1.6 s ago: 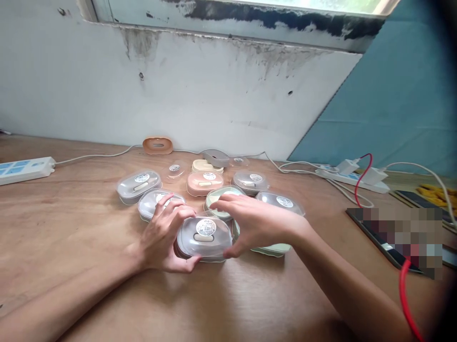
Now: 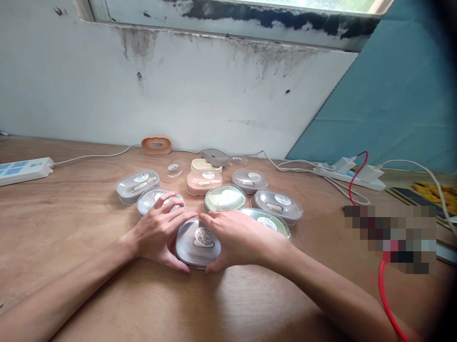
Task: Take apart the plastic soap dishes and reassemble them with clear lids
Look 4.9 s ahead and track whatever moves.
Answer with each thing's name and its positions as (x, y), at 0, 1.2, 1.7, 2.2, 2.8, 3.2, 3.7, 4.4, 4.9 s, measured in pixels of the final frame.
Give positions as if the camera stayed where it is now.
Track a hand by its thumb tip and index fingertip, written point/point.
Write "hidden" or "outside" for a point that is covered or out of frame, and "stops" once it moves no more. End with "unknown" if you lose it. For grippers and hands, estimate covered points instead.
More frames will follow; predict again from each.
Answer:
grey soap dish: (198, 244) (200, 248) (203, 252) (211, 246) (215, 247) (221, 248) (222, 247) (216, 218) (226, 194)
clear lid with sticker: (199, 239) (201, 242) (202, 246) (208, 239) (211, 240) (215, 241) (216, 240) (213, 216) (226, 193)
cream soap dish base: (205, 164) (205, 164) (205, 164) (205, 164) (206, 164) (212, 165) (206, 147) (223, 292) (218, 253)
left hand: (190, 273)/(200, 215) (192, 266)/(200, 221) (193, 277)/(200, 224) (187, 225)/(186, 221) (200, 162)/(198, 156) (207, 163)/(205, 159) (203, 164)/(195, 151) (193, 298)/(208, 279) (200, 275)/(210, 244)
right hand: (209, 271)/(205, 231) (207, 273)/(203, 228) (208, 269)/(202, 229) (215, 263)/(210, 227) (216, 265)/(209, 225) (218, 263)/(209, 226) (216, 265)/(209, 225) (219, 240)/(213, 212) (232, 202)/(221, 181)

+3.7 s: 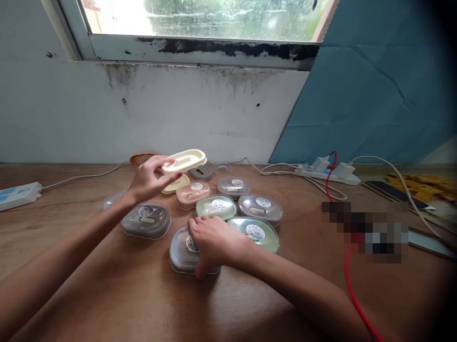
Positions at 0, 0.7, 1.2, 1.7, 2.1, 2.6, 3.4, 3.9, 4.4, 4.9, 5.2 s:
grey soap dish: (191, 252) (190, 230) (205, 206) stops
clear lid with sticker: (191, 247) (190, 226) (205, 202) stops
cream soap dish base: (184, 161) (198, 297) (198, 260) (201, 254) (194, 244) (189, 252) (192, 239) stops
grey slotted soap dish insert: (201, 172) (201, 172) (201, 172) (197, 168) (186, 160) (195, 229) (193, 239) stops
clear lid with sticker: (223, 169) (223, 169) (223, 169) hidden hidden hidden hidden hidden (212, 168) (215, 156) (198, 169)
left hand: (182, 177)/(176, 165) (175, 309)/(185, 286) (184, 285)/(192, 252) (184, 273)/(193, 246) (182, 263)/(185, 229) (184, 262)/(176, 223) (179, 258)/(188, 233) (182, 258)/(187, 240) (181, 260)/(186, 241) stops
right hand: (199, 273)/(193, 234) (201, 248)/(196, 221) (214, 209)/(204, 191) (194, 172)/(203, 166) (188, 164)/(197, 156) (209, 250)/(195, 212) (206, 258)/(192, 227) unknown

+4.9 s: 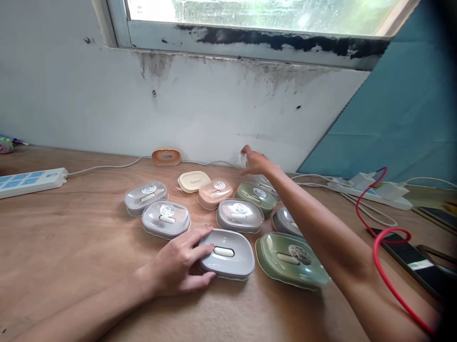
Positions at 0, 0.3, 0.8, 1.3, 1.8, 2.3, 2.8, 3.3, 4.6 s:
cream soap dish base: (224, 252) (224, 253) (221, 258) (222, 260) stops
grey slotted soap dish insert: (226, 254) (226, 255) (223, 259) (223, 260) (221, 261) (224, 261) (225, 260) (222, 261) (223, 264)
clear lid with sticker: (244, 160) (243, 175) (222, 251) (224, 253) (221, 254) (224, 255) (225, 253) (223, 256) (223, 257)
left hand: (209, 274)/(214, 251) (209, 274)/(212, 250) (214, 278)/(211, 224) (210, 280)/(216, 234) (210, 279)/(217, 234) (213, 281)/(216, 236) (212, 283)/(217, 239) (212, 282)/(216, 240) (210, 295)/(215, 242)
right hand: (240, 172)/(240, 154) (238, 193)/(236, 159) (215, 279)/(202, 228) (226, 289)/(207, 230) (230, 286)/(207, 231) (243, 288)/(216, 233) (244, 287)/(219, 233) (239, 288)/(219, 238) (241, 296)/(216, 239)

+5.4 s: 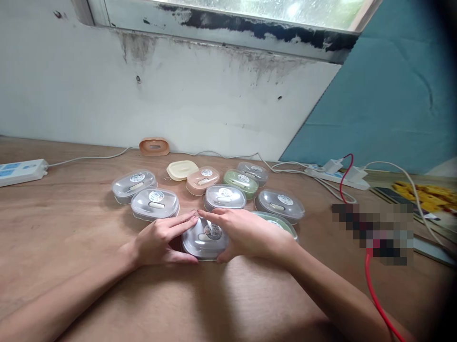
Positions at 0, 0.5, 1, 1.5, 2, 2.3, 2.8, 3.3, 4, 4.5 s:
cream soap dish base: (205, 238) (204, 238) (205, 239) (202, 238) (209, 225) (207, 222) (200, 219) (200, 220) (201, 219) hidden
grey slotted soap dish insert: (205, 237) (204, 237) (205, 238) (203, 237) (208, 224) (206, 222) (200, 218) (200, 220) (201, 219) hidden
clear lid with sticker: (206, 233) (206, 232) (206, 234) (204, 233) (208, 219) (206, 218) (200, 215) (201, 216) (202, 215) hidden
cream soap dish base: (182, 169) (182, 169) (182, 169) (182, 169) (182, 169) (182, 169) (182, 169) (187, 168) (182, 151) (224, 226)
left hand: (194, 262)/(201, 216) (194, 261)/(201, 217) (195, 263)/(201, 220) (194, 251)/(203, 221) (190, 229)/(197, 224) (190, 226)/(196, 225) (188, 213)/(186, 217) (184, 183)/(183, 167) (183, 159)/(175, 149) (204, 236)/(219, 216)
right hand: (221, 261)/(199, 212) (220, 259)/(198, 211) (218, 261)/(198, 217) (213, 261)/(200, 217) (206, 246)/(199, 208) (208, 236)/(195, 212) (196, 235)/(196, 210) (199, 233)/(200, 213) (199, 229)/(201, 213) (211, 206)/(206, 200)

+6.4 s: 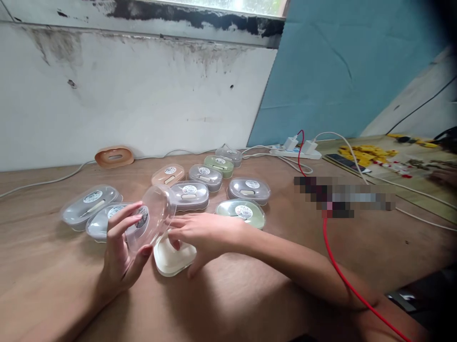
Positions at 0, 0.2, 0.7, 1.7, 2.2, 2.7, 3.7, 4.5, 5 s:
cream soap dish base: (174, 255) (180, 246) (177, 248) (204, 237) (204, 237) (204, 237) (191, 234) (181, 240) (185, 240)
clear lid with sticker: (153, 221) (160, 223) (178, 239) (241, 168) (240, 171) (240, 175) (201, 210) (183, 233) (185, 233)
peach slotted soap dish insert: (114, 157) (114, 157) (114, 157) (119, 156) (126, 148) (188, 227) (187, 236) (181, 239) (184, 240)
right hand: (187, 269)/(180, 252) (198, 256)/(199, 233) (196, 255)/(173, 228) (247, 186)/(246, 169) unknown

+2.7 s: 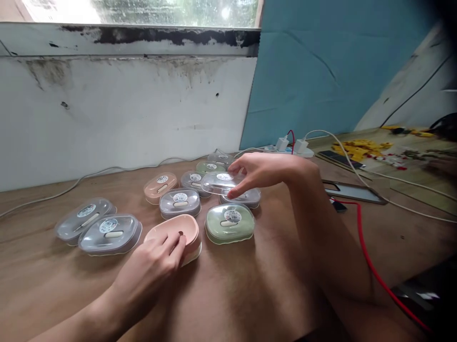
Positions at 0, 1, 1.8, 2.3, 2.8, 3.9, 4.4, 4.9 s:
cream soap dish base: (184, 256) (167, 244) (166, 249) (170, 249) (169, 247) (171, 238) stops
clear lid with sticker: (222, 181) (186, 218) (171, 242) (173, 242) (171, 241) (170, 232) stops
peach slotted soap dish insert: (174, 236) (169, 245) (167, 248) (171, 248) (169, 246) (172, 237) stops
left hand: (176, 249)/(189, 238) (163, 256)/(157, 231) (173, 267)/(175, 239) (168, 267)/(172, 238) (168, 263)/(168, 231) (170, 253)/(169, 226) stops
right hand: (228, 198)/(241, 186) (198, 239)/(188, 209) (189, 257)/(175, 235) (186, 255)/(176, 235) (184, 256)/(177, 234) (254, 187)/(252, 178) (324, 216)/(321, 203) (329, 215)/(331, 207)

